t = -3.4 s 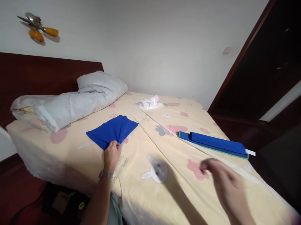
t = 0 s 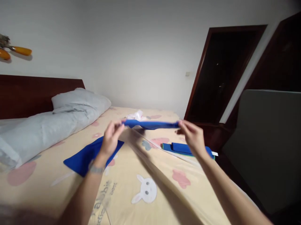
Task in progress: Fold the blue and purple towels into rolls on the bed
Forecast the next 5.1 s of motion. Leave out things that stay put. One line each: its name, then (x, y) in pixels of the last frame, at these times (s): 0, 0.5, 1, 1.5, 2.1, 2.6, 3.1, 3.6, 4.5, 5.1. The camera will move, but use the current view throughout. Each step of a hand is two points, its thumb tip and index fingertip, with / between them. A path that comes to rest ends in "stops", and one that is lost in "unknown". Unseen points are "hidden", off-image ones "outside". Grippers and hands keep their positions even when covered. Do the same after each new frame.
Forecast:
blue towel: (150, 124) (144, 163) (146, 172) (144, 166) (144, 168) (144, 169) (144, 169) (144, 169) (142, 165) (142, 163)
right hand: (180, 123)/(176, 124) (173, 192)/(169, 194) (178, 217)/(179, 220) (170, 193)/(171, 202) (170, 195)/(171, 203) (171, 194)/(176, 205) (171, 196)/(177, 205) (172, 195)/(175, 199) (169, 189)/(168, 192) (168, 182)/(164, 181)

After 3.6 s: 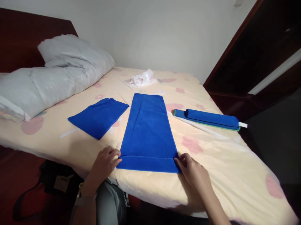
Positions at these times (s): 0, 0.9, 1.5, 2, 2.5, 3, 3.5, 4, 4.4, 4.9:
blue towel: (149, 132) (147, 128) (147, 126) (149, 128) (149, 129) (149, 130) (149, 129) (148, 124) (148, 126) (148, 130)
left hand: (120, 158)/(121, 158) (120, 161)/(122, 155) (124, 143)/(125, 143) (125, 146)/(124, 145) (122, 147)/(121, 145) (116, 152)/(120, 152) (119, 153)/(125, 148) (125, 142)/(122, 138) (123, 142)/(122, 145) (122, 147)/(119, 149)
right hand: (178, 158)/(181, 161) (177, 154)/(174, 154) (175, 147)/(170, 145) (177, 151)/(172, 148) (178, 152)/(174, 146) (173, 166)/(168, 158) (176, 156)/(172, 153) (175, 145)/(171, 144) (178, 146)/(173, 148) (176, 147)/(176, 146)

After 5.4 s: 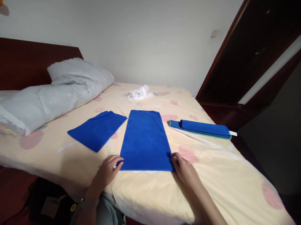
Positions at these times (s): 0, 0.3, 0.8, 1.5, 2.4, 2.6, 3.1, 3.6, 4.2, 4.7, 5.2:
blue towel: (146, 141) (145, 140) (145, 137) (146, 139) (146, 143) (145, 143) (146, 142) (147, 146) (147, 146) (147, 146) (147, 151)
left hand: (121, 164)/(123, 162) (116, 167)/(122, 162) (122, 156)/(121, 152) (121, 154)/(119, 151) (115, 156)/(114, 154) (126, 165)/(129, 158) (119, 163)/(126, 155) (119, 157)/(120, 153) (121, 157)/(120, 160) (123, 155)/(120, 160) (120, 160)/(117, 160)
right hand: (174, 160)/(170, 158) (175, 174)/(166, 163) (172, 157)/(169, 151) (172, 155)/(171, 156) (176, 155)/(175, 154) (166, 163)/(164, 154) (172, 162)/(166, 154) (176, 156)/(171, 158) (173, 155)/(172, 155) (173, 156)/(172, 156) (177, 164)/(174, 164)

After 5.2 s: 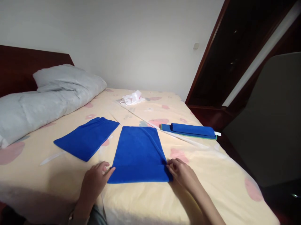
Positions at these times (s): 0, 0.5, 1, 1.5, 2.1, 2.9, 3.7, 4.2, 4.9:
blue towel: (140, 156) (140, 154) (139, 146) (140, 146) (140, 146) (140, 146) (140, 152) (140, 147) (140, 144)
left hand: (112, 168)/(109, 168) (109, 176)/(115, 166) (116, 156)/(112, 153) (118, 153)/(111, 160) (121, 151)/(116, 157) (119, 150)/(117, 154) (113, 162)/(110, 158) (115, 158)/(116, 156) (120, 147)/(117, 152)
right hand: (169, 167)/(167, 167) (167, 169)/(164, 165) (165, 156)/(164, 154) (161, 149)/(164, 155) (162, 152)/(163, 149) (164, 150)/(162, 149) (166, 163)/(163, 160) (165, 155)/(164, 151) (160, 146)/(162, 151)

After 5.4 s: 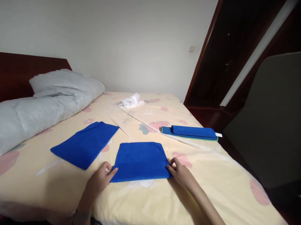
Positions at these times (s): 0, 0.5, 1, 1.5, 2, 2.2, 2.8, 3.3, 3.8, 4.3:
blue towel: (142, 162) (141, 161) (141, 153) (143, 162) (142, 151) (141, 148) (174, 125) (193, 128) (197, 130) (197, 130)
left hand: (115, 168)/(111, 169) (112, 175)/(117, 166) (118, 157)/(114, 151) (116, 171)/(119, 161) (121, 151)/(120, 155) (124, 147)/(119, 152) (152, 124)/(146, 123) (175, 125)/(172, 125) (117, 151)/(116, 149) (88, 162)/(89, 164)
right hand: (169, 164)/(171, 165) (168, 171)/(162, 163) (165, 156)/(165, 149) (169, 171)/(164, 159) (164, 150)/(164, 152) (162, 146)/(165, 150) (202, 121)/(204, 121) (214, 129)/(215, 130) (221, 146)/(218, 144) (159, 163)/(158, 165)

